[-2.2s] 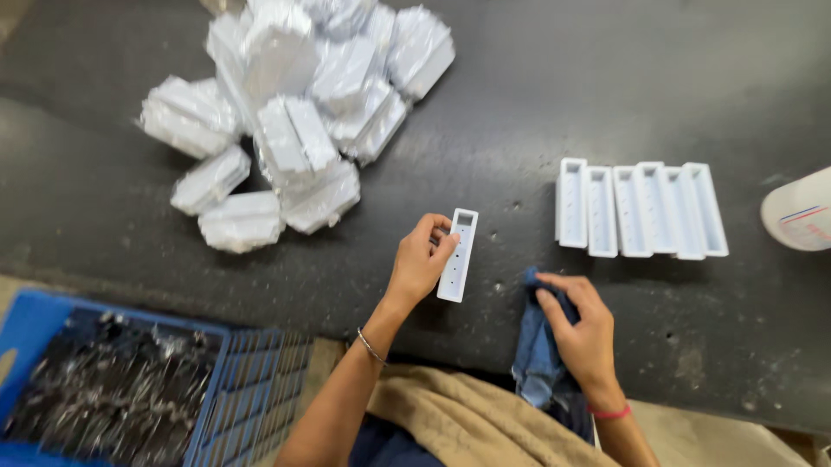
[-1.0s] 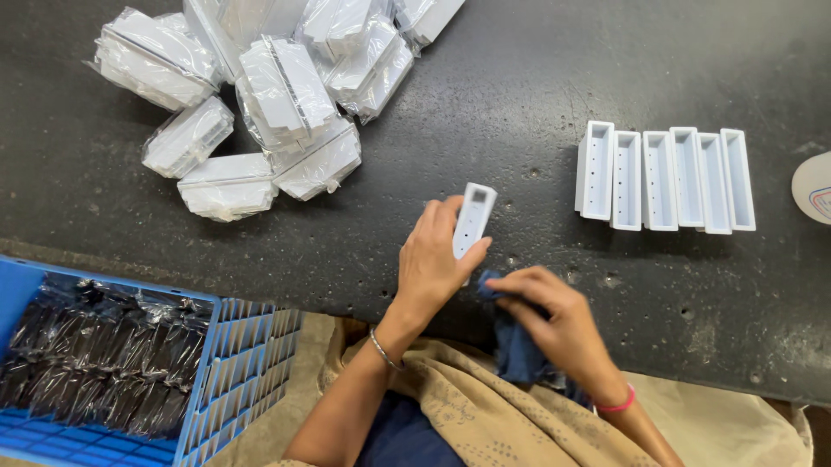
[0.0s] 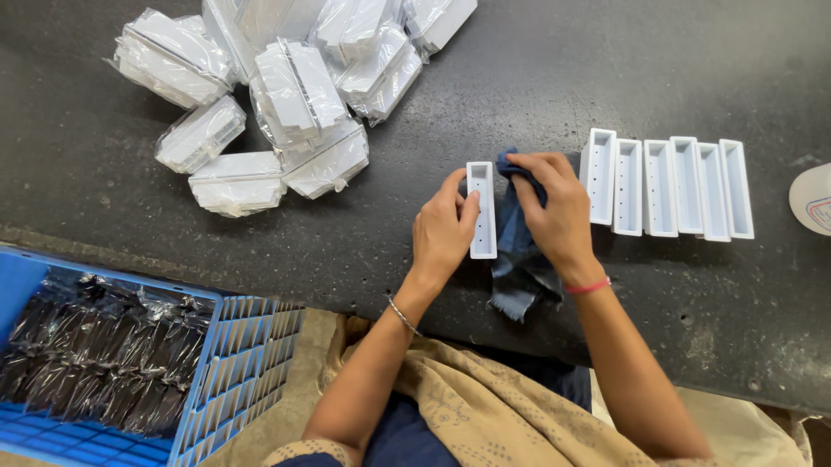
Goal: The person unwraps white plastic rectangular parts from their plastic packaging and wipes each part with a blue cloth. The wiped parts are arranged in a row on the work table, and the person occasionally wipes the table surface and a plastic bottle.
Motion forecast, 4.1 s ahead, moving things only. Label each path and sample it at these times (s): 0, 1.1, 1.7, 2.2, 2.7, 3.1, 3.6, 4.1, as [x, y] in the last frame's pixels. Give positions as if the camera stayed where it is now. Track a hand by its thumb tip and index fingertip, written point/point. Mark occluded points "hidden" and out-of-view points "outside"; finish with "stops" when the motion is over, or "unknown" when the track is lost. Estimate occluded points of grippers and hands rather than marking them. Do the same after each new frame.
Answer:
blue cloth: [517, 246] [499, 313] [536, 299] [555, 315] [539, 311] [492, 272] [471, 261] [528, 336]
white rectangular plastic part: [480, 210] [486, 208] [470, 218] [466, 216] [455, 219] [453, 217] [443, 213] [444, 203]
left hand: [476, 194]/[467, 169] [478, 196]/[463, 165] [486, 231]/[469, 190] [477, 233]/[477, 198] [436, 210]/[406, 177] [447, 217]/[435, 181] [434, 211]/[432, 190] [435, 198]/[447, 184]
right hand: [517, 181]/[512, 159] [502, 275]/[496, 247] [538, 235]/[531, 212] [534, 251]/[520, 236] [528, 260]/[520, 238] [470, 196]/[468, 182] [465, 206]/[457, 185] [516, 293]/[505, 270]

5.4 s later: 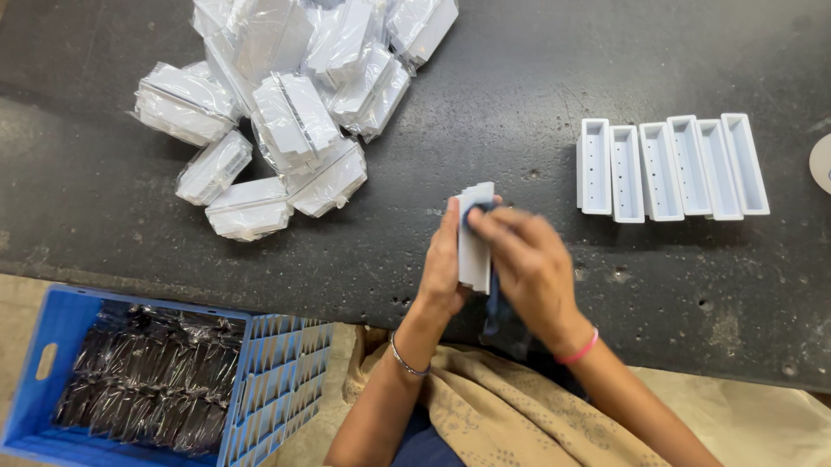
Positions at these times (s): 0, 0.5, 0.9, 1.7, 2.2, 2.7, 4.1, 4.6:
blue cloth: [500, 298] [528, 335] [564, 327] [525, 228] [500, 165] stops
white rectangular plastic part: [475, 237] [445, 223] [466, 184] [486, 18] outside outside outside outside
white rectangular plastic part: hidden hidden hidden outside outside outside [518, 1] outside
left hand: [447, 205]/[485, 204] [419, 192]/[459, 182] [462, 154]/[469, 144] [477, 54]/[478, 43] [469, 35]/[463, 7] [471, 34]/[456, 3] [487, 48]/outside [461, 43]/[452, 3]
right hand: [492, 249]/[473, 218] [522, 303]/[507, 278] [570, 281]/[567, 259] [509, 178]/[507, 157] outside [512, 8]/outside [522, 37]/[516, 12] [477, 40]/[470, 0]

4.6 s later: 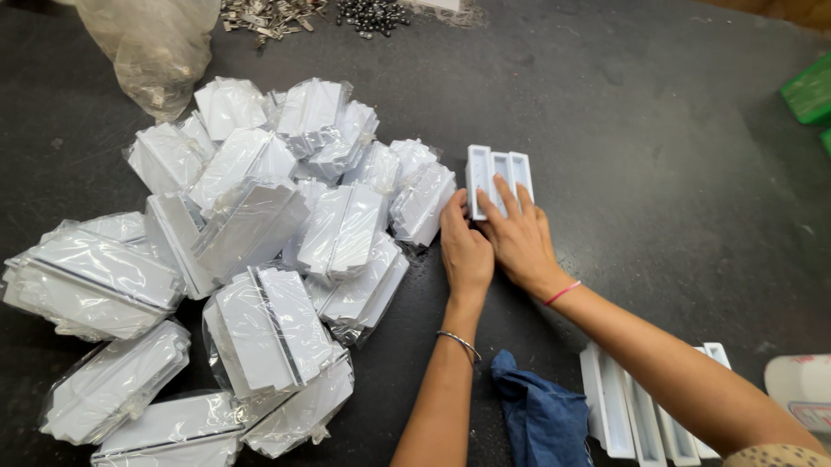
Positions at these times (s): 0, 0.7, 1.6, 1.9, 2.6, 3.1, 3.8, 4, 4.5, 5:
blue cloth: [541, 413] [541, 413] [541, 413] outside outside outside outside outside outside outside
white rectangular plastic part: [479, 182] [470, 49] hidden hidden hidden hidden hidden hidden hidden hidden
white rectangular plastic part: [501, 182] [484, 52] hidden hidden hidden hidden hidden hidden hidden hidden
white rectangular plastic part: [522, 183] [506, 54] hidden hidden hidden hidden hidden hidden hidden hidden
white rectangular plastic part: [608, 400] [608, 400] [608, 400] [608, 400] [524, 454] outside outside outside outside outside
left hand: [467, 228]/[462, 190] [477, 227]/[466, 191] [470, 301]/[478, 260] [502, 360]/[512, 327] outside outside outside outside outside outside
right hand: [482, 226]/[478, 190] [485, 94]/[482, 56] [543, 451]/[543, 409] outside/[527, 455] outside outside/[536, 465] outside outside outside outside

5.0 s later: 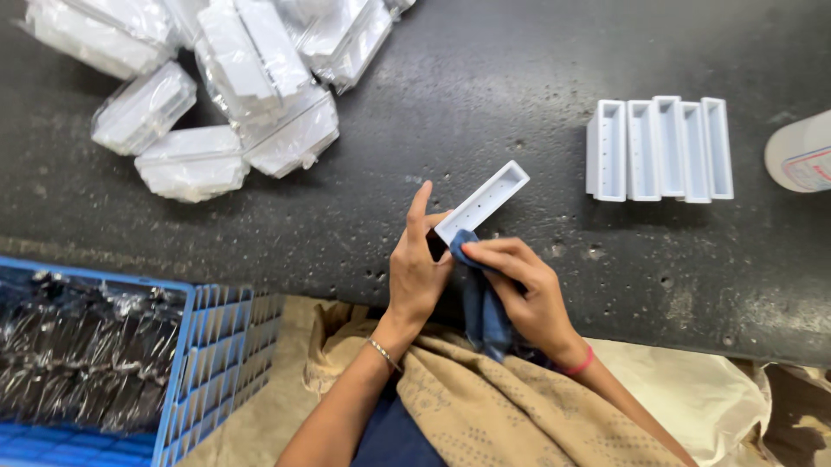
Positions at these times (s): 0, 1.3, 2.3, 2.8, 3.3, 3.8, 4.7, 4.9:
blue cloth: [483, 305] [496, 244] [538, 231] [567, 246] [468, 284] [502, 298] [551, 310] [575, 296]
white rectangular plastic part: [482, 204] [478, 216] [498, 204] [504, 212] [467, 232] [486, 289] [489, 283] [491, 259]
left hand: [459, 242]/[423, 183] [461, 194]/[480, 179] [517, 191]/[517, 185] [478, 170]/[496, 172] [437, 212]/[447, 180] [466, 243]/[476, 202] [477, 271]/[465, 223] [474, 250]/[467, 219]
right hand: [487, 269]/[471, 247] [501, 213]/[501, 175] [527, 246]/[531, 203] [531, 255]/[558, 216] [470, 309]/[459, 278] [499, 267]/[495, 234] [558, 261]/[551, 241] [599, 249]/[598, 231]

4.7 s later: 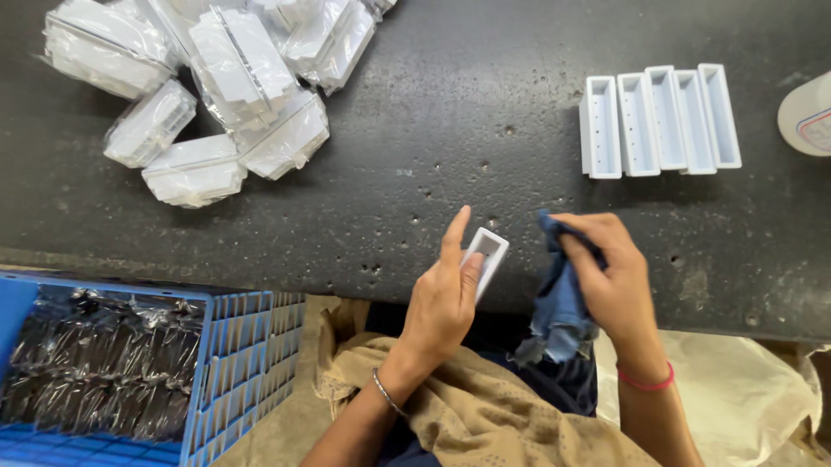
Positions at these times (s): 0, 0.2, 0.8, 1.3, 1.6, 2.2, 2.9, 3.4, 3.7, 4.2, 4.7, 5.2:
blue cloth: [561, 296] [589, 282] [583, 287] [571, 287] [570, 271] [572, 284] [543, 226] [515, 253] [525, 316] [544, 220] [553, 280] [523, 211]
white rectangular plastic part: [482, 262] [483, 236] [478, 81] [492, 38] outside outside hidden hidden hidden hidden hidden hidden
white rectangular plastic part: [601, 127] [601, 127] [601, 127] [601, 127] [601, 127] [601, 127] [492, 189] [488, 182] [490, 184] [465, 165] [461, 160] [463, 152]
left hand: [476, 257]/[461, 208] [472, 235]/[462, 203] [467, 101]/[437, 62] [486, 80]/[462, 73] outside [575, 66]/[550, 69] [483, 190]/[467, 191] [480, 184]/[473, 191] [482, 184]/[473, 186] [484, 173]/[468, 142] [475, 177]/[491, 155] [450, 149]/[451, 133]
right hand: [564, 242]/[555, 221] [611, 229]/[608, 210] [606, 234]/[604, 220] [592, 233]/[593, 218] [589, 233]/[590, 218] [590, 232]/[592, 215] [549, 165]/[546, 139] [513, 199]/[498, 170] [514, 279]/[495, 257] [539, 163]/[530, 138] [530, 219]/[514, 199] [521, 144]/[513, 121]

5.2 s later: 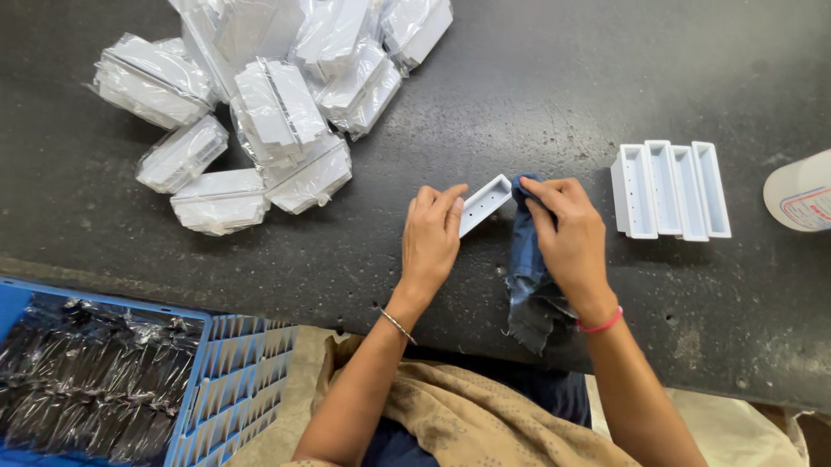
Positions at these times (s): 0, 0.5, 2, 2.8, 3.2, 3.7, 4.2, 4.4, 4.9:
blue cloth: [528, 266] [474, 322] [493, 363] [538, 353] [514, 312] [497, 330] [528, 350] [535, 345] [531, 336]
white rectangular plastic part: [476, 208] [480, 208] [472, 236] [462, 252] [463, 255] [466, 256] [456, 222] [467, 202] [470, 196]
left hand: [463, 201]/[464, 186] [465, 203]/[470, 191] [454, 224]/[477, 210] [427, 231]/[448, 207] [463, 241]/[452, 241] [458, 239]/[458, 254] [453, 205]/[443, 217] [463, 187]/[448, 194] [489, 251]/[457, 224]
right hand: [529, 204]/[524, 182] [472, 274]/[456, 248] [477, 332]/[457, 306] [535, 305]/[525, 280] [521, 258]/[516, 236] [491, 281]/[483, 250] [524, 313]/[515, 283] [537, 304]/[532, 278] [536, 291]/[533, 268]

